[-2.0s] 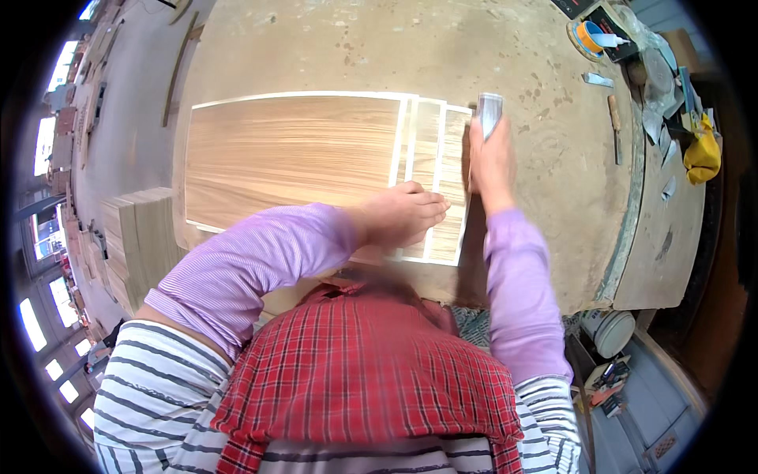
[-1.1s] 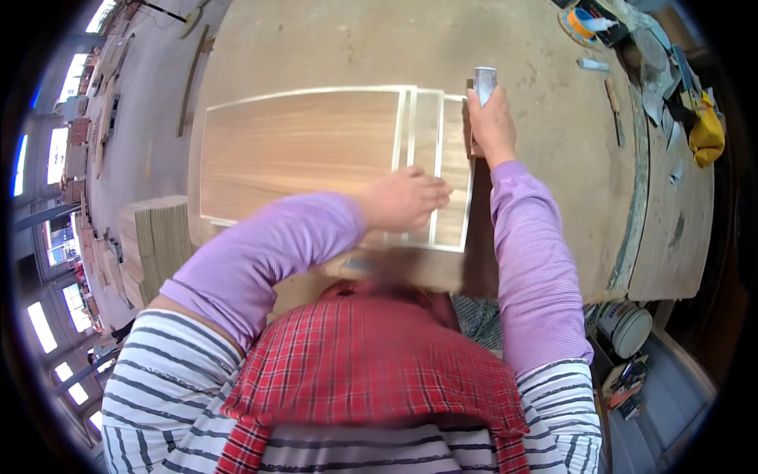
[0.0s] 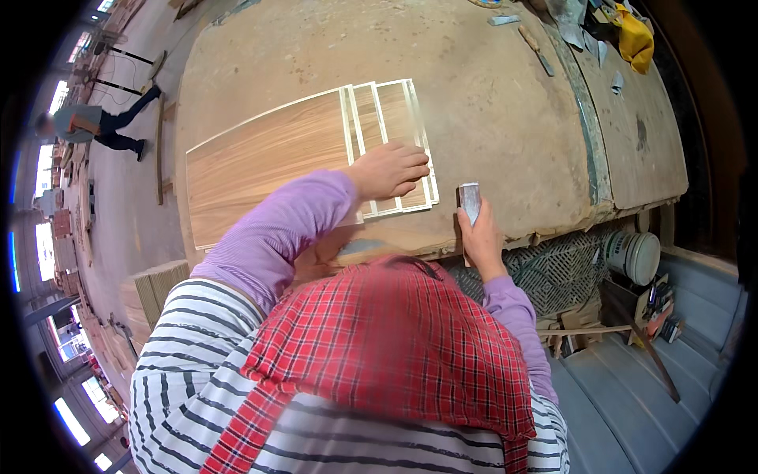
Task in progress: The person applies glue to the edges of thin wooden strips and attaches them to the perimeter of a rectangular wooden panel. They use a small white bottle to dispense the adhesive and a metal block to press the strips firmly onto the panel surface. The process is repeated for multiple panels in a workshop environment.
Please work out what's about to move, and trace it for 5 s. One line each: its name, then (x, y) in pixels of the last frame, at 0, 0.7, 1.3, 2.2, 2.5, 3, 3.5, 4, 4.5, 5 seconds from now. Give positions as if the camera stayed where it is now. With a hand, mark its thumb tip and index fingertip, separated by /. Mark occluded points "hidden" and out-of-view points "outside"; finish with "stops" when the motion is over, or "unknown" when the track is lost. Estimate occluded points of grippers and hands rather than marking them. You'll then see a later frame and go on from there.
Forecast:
metallic grey sanding block: (469, 206) (452, 208) (443, 164) (418, 78) (447, 176) (419, 84) (476, 259) (453, 203) (432, 170) (450, 157)
stack of white-edged wooden panels: (290, 160) (284, 168) (287, 166) (285, 170) (283, 170) (280, 174) (281, 169) (271, 177) (281, 166) (294, 163)
left hand: (413, 186)/(427, 170) (406, 192)/(418, 167) (405, 195)/(420, 172) (408, 192)/(421, 166) (407, 191)/(419, 164) (409, 188)/(420, 162) (409, 177)/(422, 150) (270, 258)/(256, 243) (222, 240)/(213, 237) (223, 195)/(218, 192)
right hand: (461, 211)/(480, 197) (442, 215)/(457, 195) (432, 172)/(452, 158) (408, 86)/(427, 82) (436, 182)/(453, 170) (410, 93)/(428, 88) (474, 255)/(476, 241) (439, 193)/(441, 187) (417, 159)/(427, 154) (436, 146)/(442, 143)

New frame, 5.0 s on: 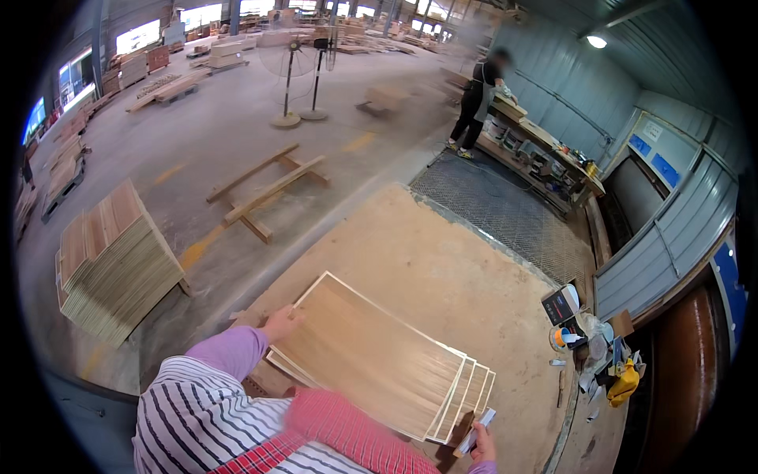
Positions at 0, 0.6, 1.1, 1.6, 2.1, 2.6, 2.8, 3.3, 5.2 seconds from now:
metallic grey sanding block: (476, 433) (482, 434) (456, 369) (432, 310) (421, 280) (426, 367) (423, 405) (360, 394) (350, 423)
stack of white-edged wooden panels: (370, 358) (405, 377) (400, 366) (332, 321) (328, 306) (327, 301) (340, 319) (330, 319) (333, 321)
left hand: (304, 320)/(295, 308) (343, 350)/(336, 343) (350, 348)/(335, 349) (276, 351)/(279, 362) (292, 361)/(295, 374) (289, 348)/(291, 356) (297, 367)/(305, 375) (260, 318)/(262, 306) (348, 366)/(362, 344)
right hand: (475, 423)/(475, 421) (489, 433)/(482, 426) (488, 409)/(479, 403) (427, 303)/(424, 305) (415, 270)/(416, 268) (407, 367)/(400, 367) (423, 398)/(415, 398) (357, 392)/(364, 385) (342, 423)/(366, 418)

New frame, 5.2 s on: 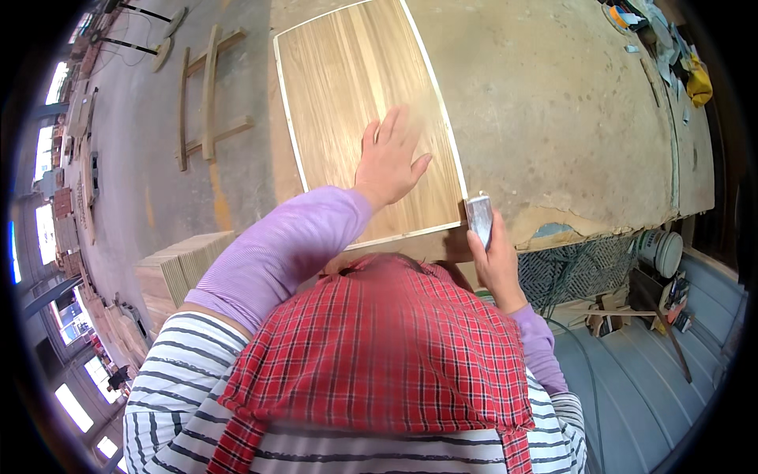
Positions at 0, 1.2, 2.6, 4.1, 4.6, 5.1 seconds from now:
metallic grey sanding block: (480, 223) (454, 109) (492, 226) outside (477, 184) (439, 149)
stack of white-edged wooden panels: (365, 121) (365, 112) stops
left hand: (425, 156)/(419, 118) (431, 163)/(422, 123) (431, 157)/(423, 119) (431, 165)/(425, 127) (430, 155)/(422, 115) (307, 153)/(299, 150)
right hand: (472, 231)/(491, 203) (444, 121)/(459, 104) (487, 237)/(498, 211) outside (469, 192)/(480, 170) (431, 168)/(448, 133)

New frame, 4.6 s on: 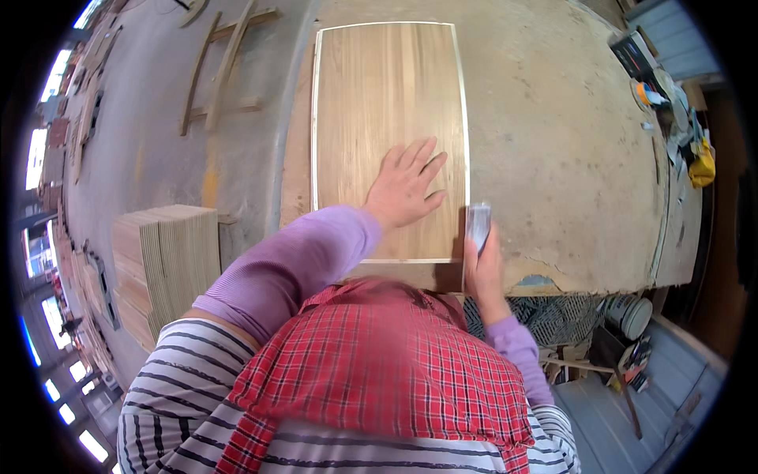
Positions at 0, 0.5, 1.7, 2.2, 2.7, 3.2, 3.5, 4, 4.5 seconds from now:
metallic grey sanding block: (477, 231) (450, 190) (481, 250) (469, 263) (464, 155) (449, 32) (459, 104) (455, 80) (460, 144)
stack of white-edged wooden panels: (390, 136) (385, 130) (376, 138) (377, 137) (372, 133) (366, 131) stops
left hand: (440, 194)/(442, 154) (317, 159)/(310, 153) (426, 182)/(432, 150) (430, 187)/(435, 156) (427, 197)/(431, 166) (421, 211)/(431, 176) stops
right hand: (469, 238)/(482, 218) (438, 207)/(461, 176) (478, 254)/(488, 238) (466, 269)/(481, 248) (457, 160)/(478, 150) (440, 34)/(455, 41) (451, 111)/(460, 108) (448, 81)/(459, 83) (451, 152)/(464, 143)

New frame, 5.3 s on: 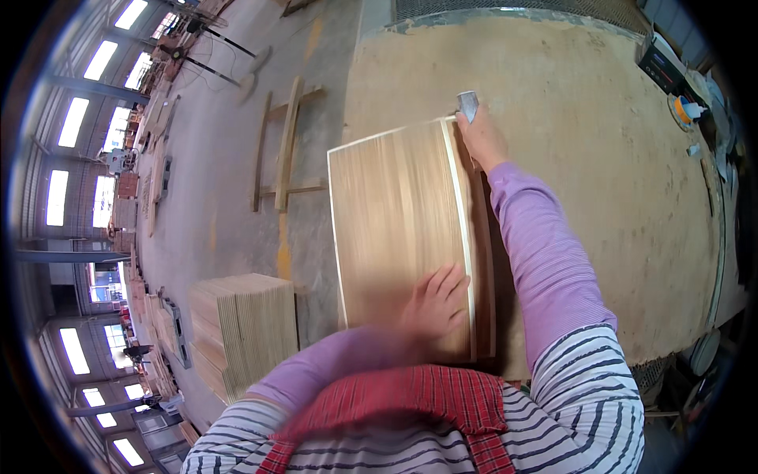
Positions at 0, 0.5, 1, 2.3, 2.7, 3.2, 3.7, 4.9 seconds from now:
metallic grey sanding block: (468, 109) (498, 362) (573, 278) (569, 281) (569, 282) (570, 281) (593, 272) (593, 272)
stack of white-edged wooden panels: (403, 235) (406, 241) (407, 234) (400, 223) (402, 225) (403, 230) (406, 236) (422, 252)
left hand: (463, 312)/(464, 280) (457, 301)/(459, 268) (489, 233)/(468, 207) (487, 201)/(458, 169) (500, 187)/(457, 165) (505, 211)/(471, 192) (345, 270)/(326, 261) (350, 270)/(337, 256)
right hand: (461, 118)/(478, 117) (488, 367)/(508, 344) (573, 265)/(576, 254) (572, 273)/(572, 260) (570, 274)/(574, 260) (572, 272)/(573, 260) (531, 280)/(552, 257) (503, 333)/(505, 325)

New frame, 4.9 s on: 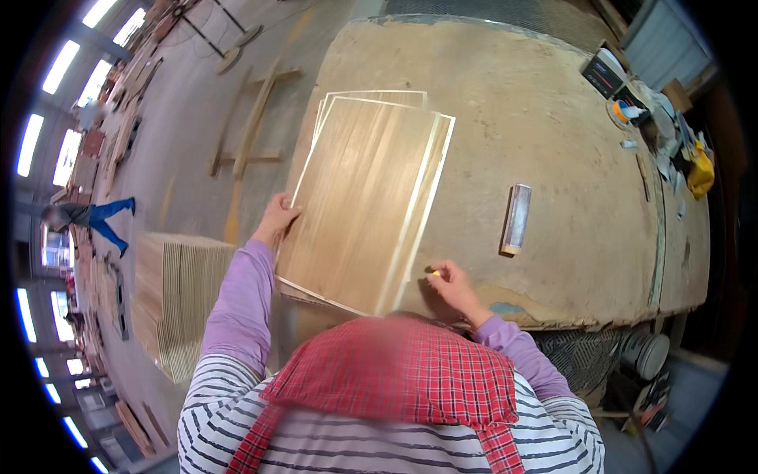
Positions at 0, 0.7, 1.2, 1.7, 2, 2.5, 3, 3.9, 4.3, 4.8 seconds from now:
stack of white-edged wooden panels: (361, 201) (365, 178) (364, 176) (369, 180) (372, 174) (362, 188) (363, 184) (363, 182) (371, 175) (382, 166)
small white glue bottle: (631, 113) (631, 113) (631, 113) (635, 119) (625, 109) (470, 177) (455, 181) (454, 182) (454, 180) (507, 146)
left hand: (294, 208)/(285, 195) (418, 192)/(424, 170) (409, 204)/(413, 171) (429, 201)/(427, 175) (409, 170)/(400, 148) (406, 138)/(389, 122) stops
right hand: (430, 277)/(433, 271) (557, 237)/(553, 237) (620, 152)/(624, 156) (634, 118)/(631, 122) (628, 109)/(625, 109) (469, 185)/(465, 178) (455, 185)/(452, 184) (452, 190)/(451, 191) (451, 187)/(451, 188) (492, 173)/(490, 162)

